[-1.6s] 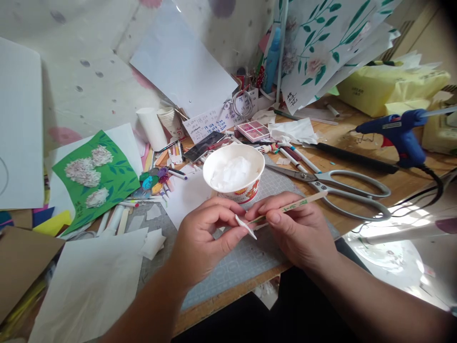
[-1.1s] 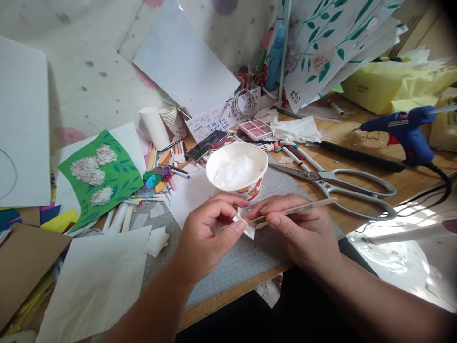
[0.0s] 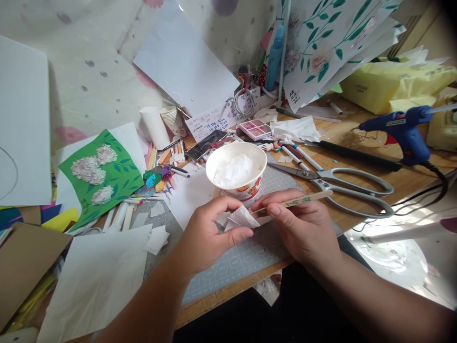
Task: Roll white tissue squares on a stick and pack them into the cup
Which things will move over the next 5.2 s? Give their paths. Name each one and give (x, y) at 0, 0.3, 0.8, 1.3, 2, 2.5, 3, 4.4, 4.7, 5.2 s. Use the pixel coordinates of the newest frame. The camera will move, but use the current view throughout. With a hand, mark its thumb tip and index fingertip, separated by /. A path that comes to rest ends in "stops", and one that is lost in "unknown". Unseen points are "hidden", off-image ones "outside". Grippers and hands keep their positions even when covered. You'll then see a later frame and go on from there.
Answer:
thin wooden stick: (293, 202) (302, 216) (300, 213) (302, 218) (303, 222) (304, 223) (300, 224) (305, 197) (301, 210) (297, 220)
white tissue square: (242, 220) (241, 227) (240, 228) (237, 232) (238, 235) (239, 234) (241, 225) (247, 203) (242, 216) (239, 224)
left hand: (255, 228)/(247, 215) (248, 222)/(243, 227) (242, 217)/(237, 229) (243, 219)/(240, 227) (245, 222)/(241, 230) (248, 226)/(233, 223) (236, 221)/(230, 233) (212, 180)/(212, 176) (231, 207)/(231, 220) (239, 213)/(237, 223)
right hand: (267, 207)/(266, 207) (273, 224)/(271, 218) (271, 224)/(269, 215) (267, 230)/(260, 226) (265, 234)/(259, 228) (262, 232)/(258, 231) (262, 225)/(253, 226) (274, 198)/(272, 195) (266, 213)/(261, 212) (261, 220)/(254, 222)

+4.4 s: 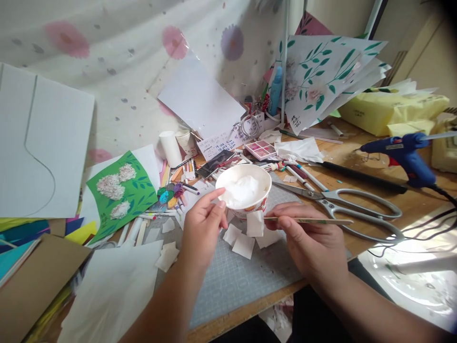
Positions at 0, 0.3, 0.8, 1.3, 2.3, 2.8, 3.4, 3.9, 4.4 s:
thin wooden stick: (308, 220) (304, 233) (300, 242) (311, 219) (309, 241) stops
white tissue square: (255, 224) (250, 236) (248, 244) (254, 218) (247, 245) stops
left hand: (222, 200)/(222, 196) (240, 227)/(240, 239) (248, 233)/(245, 243) (220, 199)/(218, 203) (255, 233)/(250, 247) stops
right hand: (280, 219)/(277, 217) (272, 234)/(267, 233) (268, 240)/(261, 242) (283, 217)/(281, 216) (273, 248)/(269, 242) (277, 251)/(270, 246) stops

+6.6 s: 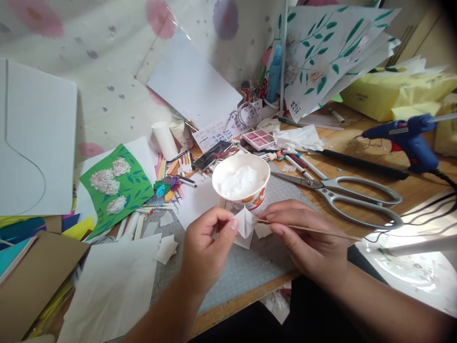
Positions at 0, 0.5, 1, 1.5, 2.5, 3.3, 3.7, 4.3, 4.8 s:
thin wooden stick: (307, 229) (292, 170) (300, 207) (300, 210) (303, 215) (296, 215) (291, 219) (299, 218) (308, 228)
white tissue square: (244, 223) (218, 187) hidden hidden hidden hidden hidden hidden hidden
white tissue square: hidden (263, 226) (263, 226) (265, 229) (262, 229) (256, 238) (251, 232) (245, 230) (244, 230)
left hand: (234, 219)/(236, 228) (211, 190)/(212, 199) (221, 199)/(215, 180) (229, 220)/(236, 217) (253, 230)/(247, 236) (248, 228)/(249, 236) (248, 227)/(245, 233) (250, 228)/(249, 228) (256, 228)/(252, 231)
right hand: (270, 226)/(264, 226) (266, 168)/(261, 170) (274, 212)/(273, 218) (273, 217)/(268, 221) (277, 219)/(274, 222) (271, 225)/(272, 237) (268, 231)/(271, 240) (271, 225)/(267, 229) (275, 240)/(269, 230)

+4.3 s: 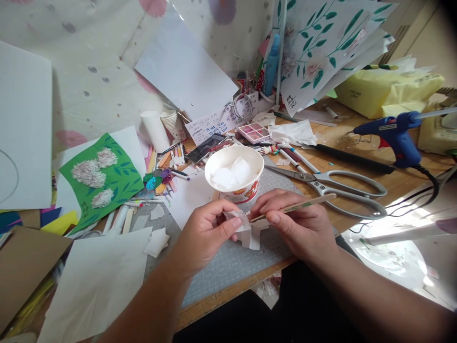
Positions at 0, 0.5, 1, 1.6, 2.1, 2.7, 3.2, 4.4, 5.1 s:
thin wooden stick: (293, 208) (302, 217) (301, 226) (304, 223) (304, 225) (304, 227) (303, 221) (300, 233) (298, 225)
left hand: (243, 219)/(242, 219) (250, 219)/(245, 222) (249, 227)/(245, 226) (246, 224)/(245, 227) (251, 229)/(245, 233) (252, 231)/(240, 230) (243, 227)/(231, 216) (244, 223)/(240, 230) (241, 221)/(238, 229)
right hand: (265, 216)/(261, 219) (268, 230)/(263, 220) (262, 233)/(257, 231) (269, 233)/(265, 230) (270, 238)/(265, 232) (266, 239)/(262, 236) (267, 229)/(263, 228) (262, 232)/(253, 234) (262, 231)/(258, 230)

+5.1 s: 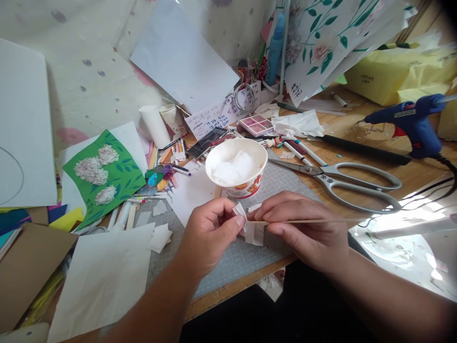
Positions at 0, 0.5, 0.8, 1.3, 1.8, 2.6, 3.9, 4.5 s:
thin wooden stick: (306, 221) (303, 225) (303, 223) (303, 220) (326, 154) (276, 186) (280, 149) (269, 190)
white tissue square: (241, 215) (240, 213) (240, 212) (240, 211) (233, 202) (224, 194) (214, 191) (218, 194)
left hand: (244, 217)/(240, 225) (244, 215)/(240, 223) (243, 214)/(242, 222) (247, 219)/(242, 224) (237, 208)/(230, 218) (228, 201)/(226, 215) (215, 194)/(216, 206) (223, 198)/(225, 204)
right hand: (265, 227)/(261, 226) (264, 228)/(256, 228) (264, 226)/(258, 226) (263, 224)/(255, 222) (280, 163)/(278, 161) (240, 192)/(233, 194) (243, 158)/(239, 162) (235, 203)/(228, 205)

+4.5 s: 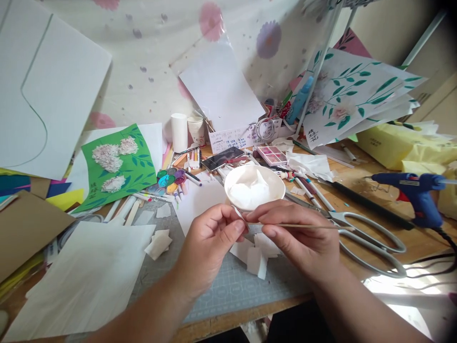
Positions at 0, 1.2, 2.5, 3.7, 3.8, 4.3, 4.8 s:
thin wooden stick: (300, 226) (299, 229) (293, 225) (312, 193) (321, 195) (305, 255) (299, 244)
white tissue square: (239, 214) (238, 216) (238, 216) (235, 197) (240, 196) hidden hidden
left hand: (245, 219)/(244, 226) (243, 222)/(244, 228) (245, 219)/(244, 226) (236, 199)/(232, 205) (239, 199)/(239, 198) (231, 215)/(236, 217) (257, 239)/(258, 240)
right hand: (261, 229)/(258, 230) (259, 232)/(257, 232) (259, 232)/(260, 230) (281, 188)/(279, 192) (286, 187)/(285, 190) (281, 269)/(281, 271) (276, 254)/(275, 256)

